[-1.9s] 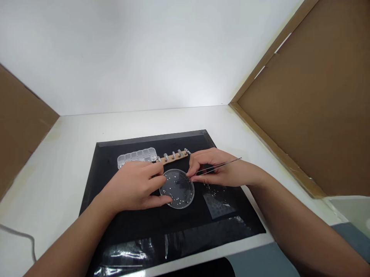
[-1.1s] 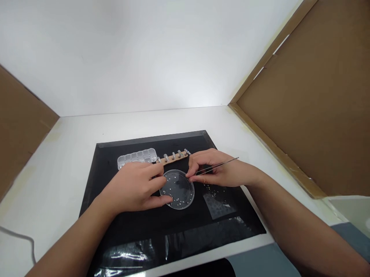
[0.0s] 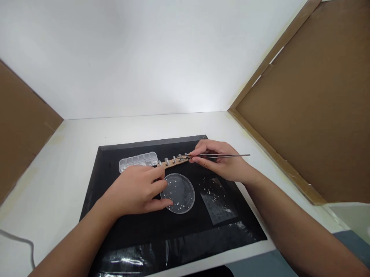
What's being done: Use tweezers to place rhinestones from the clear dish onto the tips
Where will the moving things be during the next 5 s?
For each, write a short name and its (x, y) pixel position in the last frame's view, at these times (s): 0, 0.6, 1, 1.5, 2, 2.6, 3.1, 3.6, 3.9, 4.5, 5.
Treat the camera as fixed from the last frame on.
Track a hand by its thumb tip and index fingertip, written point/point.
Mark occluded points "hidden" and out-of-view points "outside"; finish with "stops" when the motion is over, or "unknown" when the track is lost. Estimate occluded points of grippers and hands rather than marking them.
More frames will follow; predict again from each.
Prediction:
metal tweezers: (217, 155) (216, 159) (217, 161) (215, 167) (216, 172) (213, 177) (210, 178) (209, 180) (209, 180) (224, 173) (232, 176)
left hand: (172, 199)/(161, 188) (173, 199)/(161, 188) (173, 198)/(159, 188) (174, 201)/(162, 188) (174, 202)/(152, 194) (174, 202)/(152, 195) (174, 202)/(152, 195) (174, 201)/(152, 195) (175, 201)/(153, 196) (174, 201)/(153, 195) (174, 205)/(163, 190)
right hand: (193, 160)/(191, 157) (192, 163)/(190, 160) (193, 166)/(190, 161) (193, 169)/(190, 165) (194, 173)/(192, 172) (192, 171)/(190, 170) (190, 172)/(189, 171) (190, 173)/(189, 171) (189, 174)/(189, 172) (199, 169)/(199, 167) (206, 173)/(198, 178)

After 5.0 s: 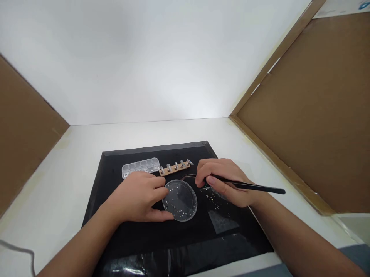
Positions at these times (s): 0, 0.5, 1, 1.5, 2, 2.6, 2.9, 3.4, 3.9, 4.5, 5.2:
metal tweezers: (232, 184) (221, 188) (217, 192) (217, 193) (215, 193) (227, 187) (220, 183) (209, 186) (207, 187) (206, 190) (206, 191)
left hand: (175, 213)/(165, 197) (174, 212)/(164, 196) (171, 214)/(166, 196) (172, 214)/(166, 196) (172, 214)/(165, 197) (172, 201)/(165, 195) (169, 195)/(159, 196) (170, 201)/(156, 200) (171, 205)/(155, 200) (175, 210)/(155, 195) (170, 231)/(149, 215)
right hand: (207, 180)/(199, 185) (194, 181)/(190, 188) (195, 185)/(191, 193) (194, 186)/(190, 194) (192, 189)/(188, 197) (200, 178)/(195, 185) (197, 171)/(191, 175) (188, 173)/(182, 178) (186, 174)/(179, 177) (186, 174)/(179, 178) (186, 175)/(180, 181)

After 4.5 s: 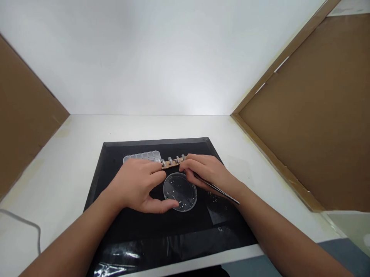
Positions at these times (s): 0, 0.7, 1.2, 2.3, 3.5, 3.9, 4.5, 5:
metal tweezers: (208, 183) (208, 185) (207, 189) (219, 185) (212, 187) stops
left hand: (177, 200)/(158, 186) (174, 219)/(152, 204) (172, 209)/(152, 203) (171, 202)/(156, 194) (170, 203)/(164, 190) stops
right hand: (189, 167)/(182, 171) (188, 168)/(182, 174) (186, 170)/(181, 175) (194, 178)/(190, 180) (189, 182)/(188, 185) stops

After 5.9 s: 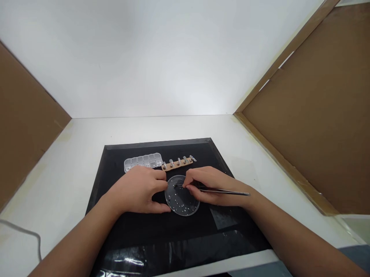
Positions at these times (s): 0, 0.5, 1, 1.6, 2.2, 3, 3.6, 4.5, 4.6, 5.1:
metal tweezers: (212, 190) (217, 187) (222, 181) (226, 177) (226, 177) (215, 178) (216, 179) (226, 176) (225, 176) (218, 178)
clear round dish of rhinestones: (183, 195) (183, 195) (183, 195) (183, 195) (182, 197) (177, 207) stops
left hand: (170, 206)/(164, 195) (170, 209)/(164, 194) (171, 212)/(163, 194) (170, 205)/(164, 193) (168, 213)/(164, 195) (171, 227)/(164, 196) (169, 221)/(164, 195) stops
right hand: (189, 188)/(189, 192) (190, 183)/(192, 187) (194, 173)/(194, 176) (199, 168)/(196, 169) (198, 171)/(201, 175) (192, 175)/(192, 178) (192, 175)/(192, 179) (197, 170)/(199, 173) (197, 170)/(199, 174) (193, 174)/(195, 179)

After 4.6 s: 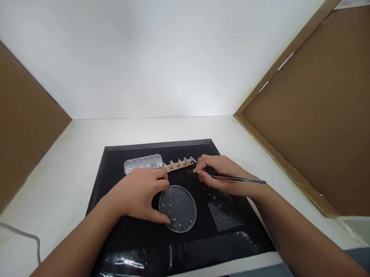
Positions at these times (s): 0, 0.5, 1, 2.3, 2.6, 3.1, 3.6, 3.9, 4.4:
metal tweezers: (225, 177) (218, 179) (219, 179) (212, 174) (212, 174) (217, 175) (216, 173) (216, 172) (219, 183)
left hand: (169, 222)/(162, 195) (168, 221)/(163, 195) (169, 220)/(163, 195) (166, 177)/(162, 175) (166, 177)/(163, 174) (169, 171)/(172, 164) (171, 172)/(174, 170) (169, 170)/(172, 169) (172, 188)/(166, 191)
right hand: (197, 172)/(200, 175) (194, 175)/(195, 180) (194, 174)/(196, 179) (188, 163)/(188, 166) (188, 164)/(188, 167) (197, 165)/(194, 168) (197, 162)/(196, 167) (197, 160)/(196, 166) (191, 177)/(194, 181)

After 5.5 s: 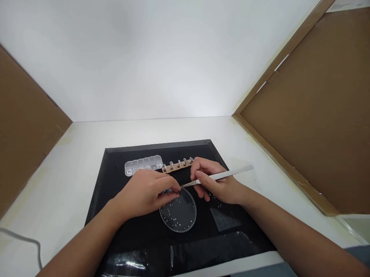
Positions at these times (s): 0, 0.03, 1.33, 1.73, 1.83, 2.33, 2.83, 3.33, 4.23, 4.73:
metal tweezers: (217, 177) (217, 176) (230, 186) (229, 183) (229, 183) (227, 178) (230, 183) (233, 184) (219, 201) (219, 201)
left hand: (176, 192)/(177, 191) (176, 192)/(178, 191) (177, 192)/(179, 192) (175, 195)/(179, 196) (177, 195)/(177, 195) (164, 185)/(167, 185) (160, 189)/(157, 194) (161, 189)/(157, 195) (169, 235)/(172, 192) (169, 230)/(172, 188)
right hand: (193, 173)/(195, 178) (193, 173)/(195, 178) (207, 187)/(208, 190) (207, 184)/(208, 187) (207, 185)/(208, 187) (206, 168)/(200, 174) (215, 172)/(197, 180) (230, 175)/(199, 183) (188, 203)/(202, 209) (189, 204)/(188, 201)

